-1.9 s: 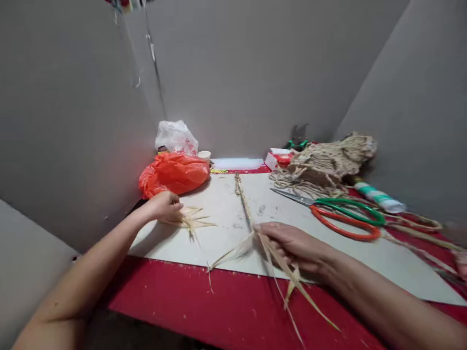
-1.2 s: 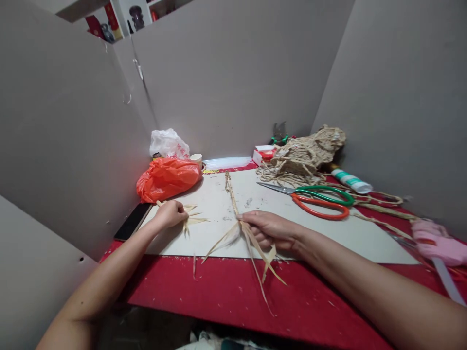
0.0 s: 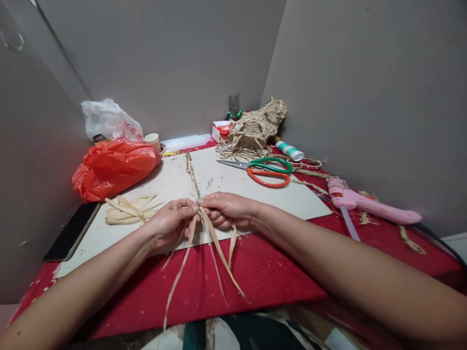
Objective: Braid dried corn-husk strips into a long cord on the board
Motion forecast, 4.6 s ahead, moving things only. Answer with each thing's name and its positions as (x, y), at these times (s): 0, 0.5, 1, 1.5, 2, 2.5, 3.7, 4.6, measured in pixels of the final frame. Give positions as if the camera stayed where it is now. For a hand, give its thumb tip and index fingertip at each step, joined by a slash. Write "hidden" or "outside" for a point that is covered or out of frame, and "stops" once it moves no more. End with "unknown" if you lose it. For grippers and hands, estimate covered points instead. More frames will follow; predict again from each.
narrow corn-husk strip: (182, 262) (150, 250) (157, 243) (157, 252) (166, 268) (168, 270) hidden hidden
left hand: (201, 210)/(197, 212) (201, 208)/(193, 209) (198, 211)/(193, 217) (193, 211)/(193, 213) (202, 215)/(198, 205) (202, 217)/(194, 195) (196, 220)/(196, 220) (198, 220)/(197, 217)
right hand: (195, 203)/(208, 212) (193, 202)/(206, 214) (193, 206)/(205, 216) (190, 209)/(203, 221) (192, 213)/(199, 223) (193, 214)/(202, 220) (193, 214)/(197, 208) (192, 212)/(201, 208)

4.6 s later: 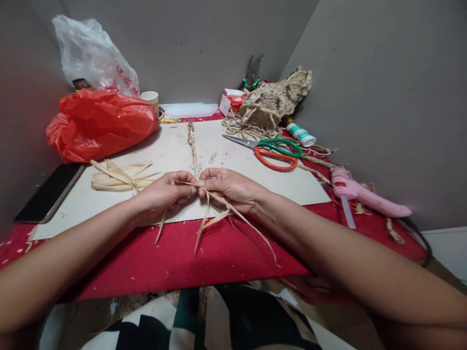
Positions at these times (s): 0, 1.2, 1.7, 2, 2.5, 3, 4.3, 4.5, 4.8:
left hand: (200, 193)/(198, 189) (200, 181)/(190, 191) (200, 184)/(194, 194) (200, 185)/(190, 193) (199, 190)/(197, 197) (201, 188)/(193, 199) (200, 193)/(196, 199) stops
right hand: (194, 184)/(203, 180) (196, 181)/(201, 177) (196, 187)/(201, 177) (203, 186)/(198, 180) (201, 193)/(209, 207) (194, 201)/(198, 222) (197, 197)/(204, 206) (197, 197)/(205, 209) (196, 197)/(208, 207)

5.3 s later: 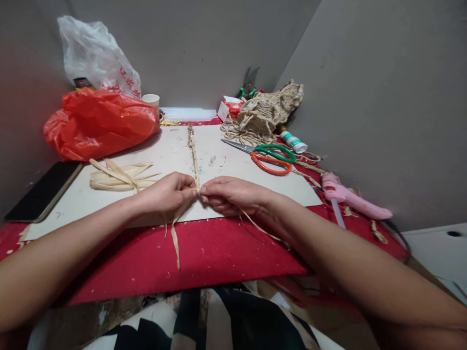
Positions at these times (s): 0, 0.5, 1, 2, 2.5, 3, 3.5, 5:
left hand: (199, 195)/(197, 202) (199, 199)/(199, 210) (206, 210)/(210, 201) (203, 193)/(199, 203) (204, 193)/(203, 202) (207, 194)/(197, 203) (208, 190)/(202, 202) (199, 196)/(190, 209)
right hand: (200, 193)/(209, 200) (199, 194)/(202, 202) (196, 197)/(202, 206) (204, 197)/(208, 206) (207, 194)/(209, 208) (201, 210)/(208, 223) (209, 175)/(212, 189) (199, 196)/(206, 203)

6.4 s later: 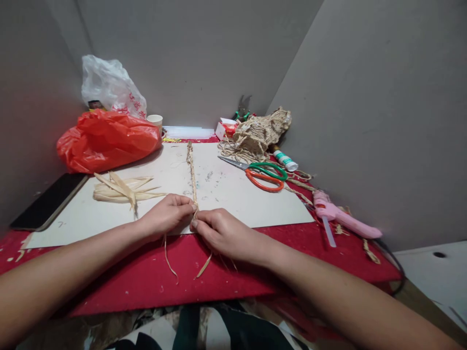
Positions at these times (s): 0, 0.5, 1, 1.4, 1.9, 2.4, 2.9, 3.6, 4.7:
braided corn-husk cord: (193, 180) (190, 184) (181, 168) (174, 158) (187, 185) (192, 181) stops
wide corn-husk strip: (123, 187) (123, 187) (115, 190) (128, 180) (197, 206) (211, 263) (225, 266) (243, 251) (228, 243)
left hand: (200, 208)/(189, 219) (201, 214)/(194, 223) (193, 219)/(199, 220) (192, 221)/(199, 222) (198, 214)/(192, 223) (203, 209)/(197, 218) (201, 207)/(198, 219) (202, 208)/(198, 219) (202, 208)/(194, 223)
right hand: (195, 224)/(205, 236) (194, 234)/(204, 251) (114, 181)/(121, 183) (117, 177)/(113, 175) (183, 172)/(190, 177) (198, 227)/(214, 243) (201, 223)/(204, 218) (213, 202)/(212, 213) (204, 212)/(208, 215)

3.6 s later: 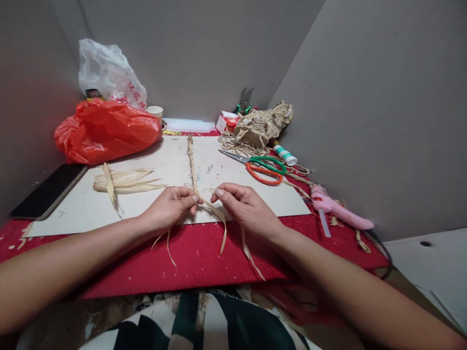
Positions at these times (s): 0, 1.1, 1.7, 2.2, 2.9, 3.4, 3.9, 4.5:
wide corn-husk strip: (244, 238) (229, 231) (230, 236) (228, 235) (234, 250) (218, 240) (218, 245) (217, 250)
left hand: (203, 198)/(199, 208) (204, 198)/(195, 212) (203, 199)/(197, 214) (203, 200)/(198, 210) (201, 204)/(197, 203) (193, 202)/(189, 211) (183, 218)/(189, 217) (204, 238)/(198, 237)
right hand: (215, 191)/(213, 203) (205, 202)/(209, 205) (203, 203)/(198, 204) (202, 203)/(205, 212) (198, 198)/(211, 208) (200, 204)/(201, 213) (195, 201)/(210, 209) (192, 204)/(193, 211)

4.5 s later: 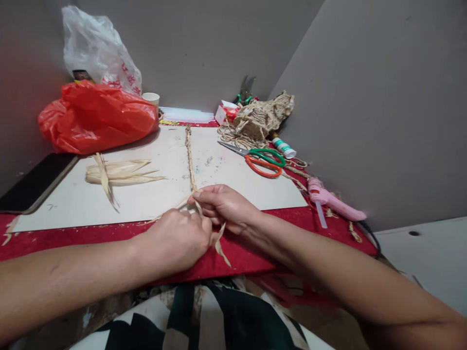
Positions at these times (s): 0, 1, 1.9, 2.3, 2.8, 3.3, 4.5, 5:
wide corn-husk strip: (219, 243) (248, 239) (259, 232) (250, 256) (210, 250) (171, 244) (178, 246) (170, 250)
left hand: (205, 231)/(198, 230) (206, 192)/(201, 204) (206, 193)/(202, 204) (206, 194)/(199, 204) (203, 194)/(191, 202) (205, 189)/(198, 199) (199, 197)/(200, 207) (200, 206)/(205, 206)
right hand: (193, 197)/(193, 203) (202, 195)/(204, 208) (209, 193)/(219, 205) (202, 197)/(204, 209) (201, 205)/(204, 205) (210, 170)/(212, 179) (199, 192)/(204, 205) (195, 197)/(205, 211)

